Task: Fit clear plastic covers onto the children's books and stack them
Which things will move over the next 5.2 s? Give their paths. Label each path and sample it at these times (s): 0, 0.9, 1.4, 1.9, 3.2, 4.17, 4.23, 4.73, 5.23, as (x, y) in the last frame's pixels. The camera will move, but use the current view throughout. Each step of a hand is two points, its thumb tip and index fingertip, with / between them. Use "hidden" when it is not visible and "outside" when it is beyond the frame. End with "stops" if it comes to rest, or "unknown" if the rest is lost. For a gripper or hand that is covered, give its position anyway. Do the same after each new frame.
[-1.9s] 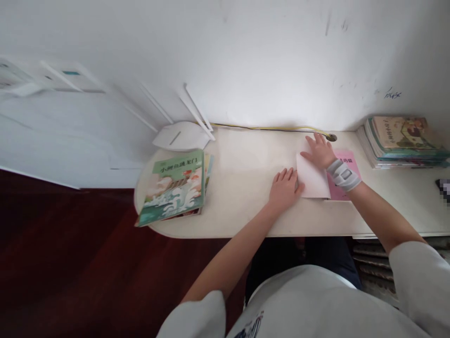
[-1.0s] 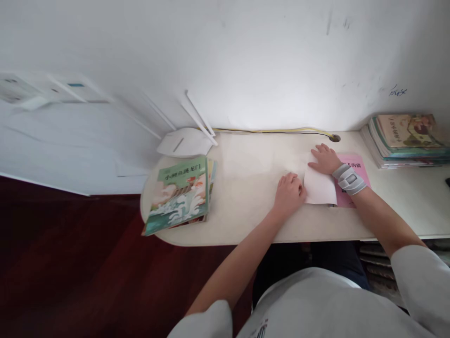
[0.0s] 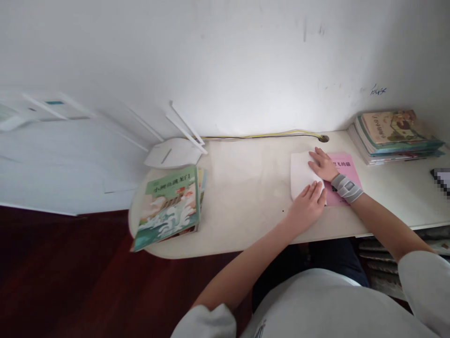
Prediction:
pink children's book: (322, 180) (321, 183) (321, 182) (321, 181) (320, 178) (334, 183) (335, 180) (330, 186) (323, 190)
clear plastic book cover: (305, 176) (300, 177) (302, 179) (299, 175) (296, 181) (333, 181) (333, 179) (331, 183) (324, 179)
left hand: (321, 201)/(323, 190) (312, 200)/(317, 187) (290, 194)/(284, 180) (322, 208)/(314, 187) (270, 192)/(266, 197) (358, 195)/(350, 170) (355, 196)/(348, 173) (319, 167)/(308, 161) (294, 192)/(290, 197)
right hand: (310, 163)/(309, 153) (306, 171)/(304, 157) (310, 161)/(312, 149) (307, 161)/(308, 151) (304, 199)/(305, 178) (381, 176)/(370, 157) (384, 173)/(378, 154) (361, 192)/(373, 165) (347, 182)/(345, 181)

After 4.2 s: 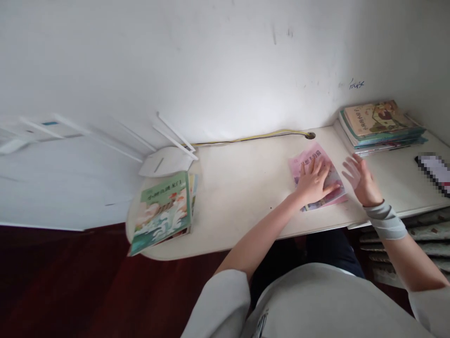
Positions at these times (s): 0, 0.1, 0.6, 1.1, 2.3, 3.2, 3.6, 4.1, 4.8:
pink children's book: (318, 177) (319, 175) (316, 181) (307, 185) (306, 186) (307, 189) stops
clear plastic book cover: (316, 176) (317, 174) (318, 178) (307, 174) (305, 179) (307, 181) (308, 185) (305, 185) (308, 187)
left hand: (341, 187)/(333, 163) (338, 189)/(332, 166) (304, 164)/(294, 158) (278, 189)/(275, 194) (309, 196)/(303, 176) (276, 171)/(276, 173) (279, 170)/(280, 161) (315, 190)/(308, 173) (277, 183)/(271, 175)
right hand: (357, 167)/(349, 149) (360, 164)/(355, 146) (342, 184)/(352, 157) (329, 175)/(329, 175) (300, 199)/(301, 176) (327, 164)/(328, 163) (325, 163)/(325, 162) (297, 179)/(296, 166) (322, 175)/(322, 165)

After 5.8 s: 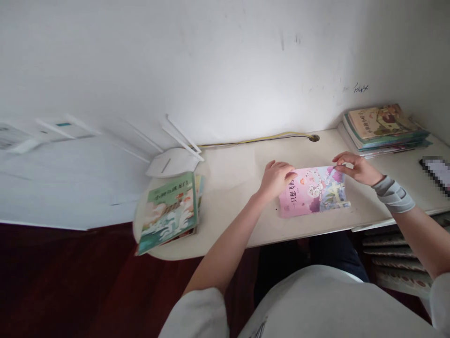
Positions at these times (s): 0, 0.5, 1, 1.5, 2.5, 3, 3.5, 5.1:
pink children's book: (313, 191) (313, 191) (314, 195) (314, 192) (386, 115) (385, 119) (377, 120) (381, 119)
clear plastic book cover: (313, 191) (313, 191) (314, 195) (314, 192) (386, 115) (385, 119) (377, 120) (381, 119)
left hand: (295, 174)/(295, 175) (287, 175)/(282, 182) (292, 175)/(287, 182) (292, 195)/(294, 193) (357, 122)/(353, 121) (360, 130)/(351, 117) (363, 136)/(357, 126) (265, 173)/(278, 164)
right hand: (336, 168)/(337, 169) (326, 167)/(331, 172) (325, 166)/(327, 167) (329, 164)/(325, 162) (411, 128)/(407, 123) unknown

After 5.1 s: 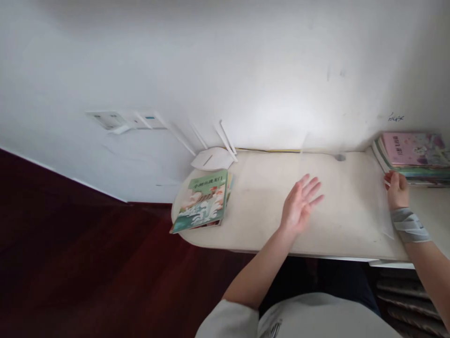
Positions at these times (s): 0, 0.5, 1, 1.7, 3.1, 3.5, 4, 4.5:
green children's book: (202, 199) (202, 199) (202, 199) (201, 199) (296, 199) (299, 198) (314, 200) (307, 199)
clear plastic book cover: (343, 192) (320, 204) (324, 200) (312, 197) (326, 202) (326, 202) (343, 195) (346, 195)
left hand: (298, 182)/(309, 175) (288, 211)/(273, 195) (328, 226)/(323, 207) (227, 202)/(213, 194) (281, 209)/(272, 198) (284, 210)/(278, 196) (329, 218)/(347, 208) (335, 222)/(342, 214)
right hand: (392, 174)/(385, 173) (354, 189)/(355, 179) (346, 199)/(346, 188) (346, 202)/(344, 190) (343, 201)/(343, 189) (344, 201)/(343, 189) (351, 212)/(352, 199) (352, 218)/(353, 205)

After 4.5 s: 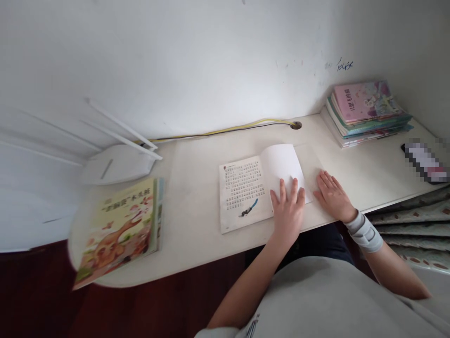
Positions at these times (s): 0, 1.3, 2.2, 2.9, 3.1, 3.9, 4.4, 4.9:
green children's book: (263, 187) (270, 192) (271, 192) (273, 191) (275, 191) (268, 196) (275, 189) (279, 186)
clear plastic book cover: (307, 169) (311, 173) (303, 184) (304, 181) (305, 181) (222, 202) (224, 193) (223, 191)
left hand: (299, 201)/(305, 191) (308, 208)/(314, 196) (295, 167)/(293, 160) (298, 168)/(295, 158) (298, 165)/(296, 154) (223, 216)/(214, 194) (223, 221)/(231, 202) (225, 219)/(235, 203)
right hand: (315, 191)/(315, 177) (319, 189)/(317, 175) (305, 166)/(305, 155) (305, 166)/(303, 154) (304, 166)/(304, 153) (270, 208)/(261, 186) (281, 201)/(271, 179) (237, 213)/(233, 195)

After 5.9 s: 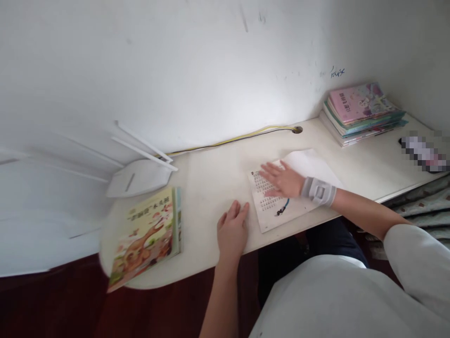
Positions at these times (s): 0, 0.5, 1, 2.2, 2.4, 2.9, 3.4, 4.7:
green children's book: (291, 188) (290, 188) (293, 188) (296, 186) (298, 188) (298, 187) (302, 186) (313, 183)
clear plastic book cover: (236, 191) (236, 190) (237, 191) (240, 193) (244, 196) (243, 198) (285, 190) (310, 183)
left hand: (239, 218)/(247, 205) (239, 218)/(247, 205) (247, 214)/(251, 204) (244, 215)/(245, 201) (244, 217)/(247, 204) (251, 207)/(249, 207) (271, 174)/(270, 179) (306, 209)/(296, 196)
right hand: (267, 196)/(262, 174) (286, 177)/(286, 163) (291, 175)/(293, 161) (295, 211)/(286, 195) (300, 208)/(290, 194) (298, 217)/(292, 192) (321, 177)/(307, 164) (329, 188)/(332, 173)

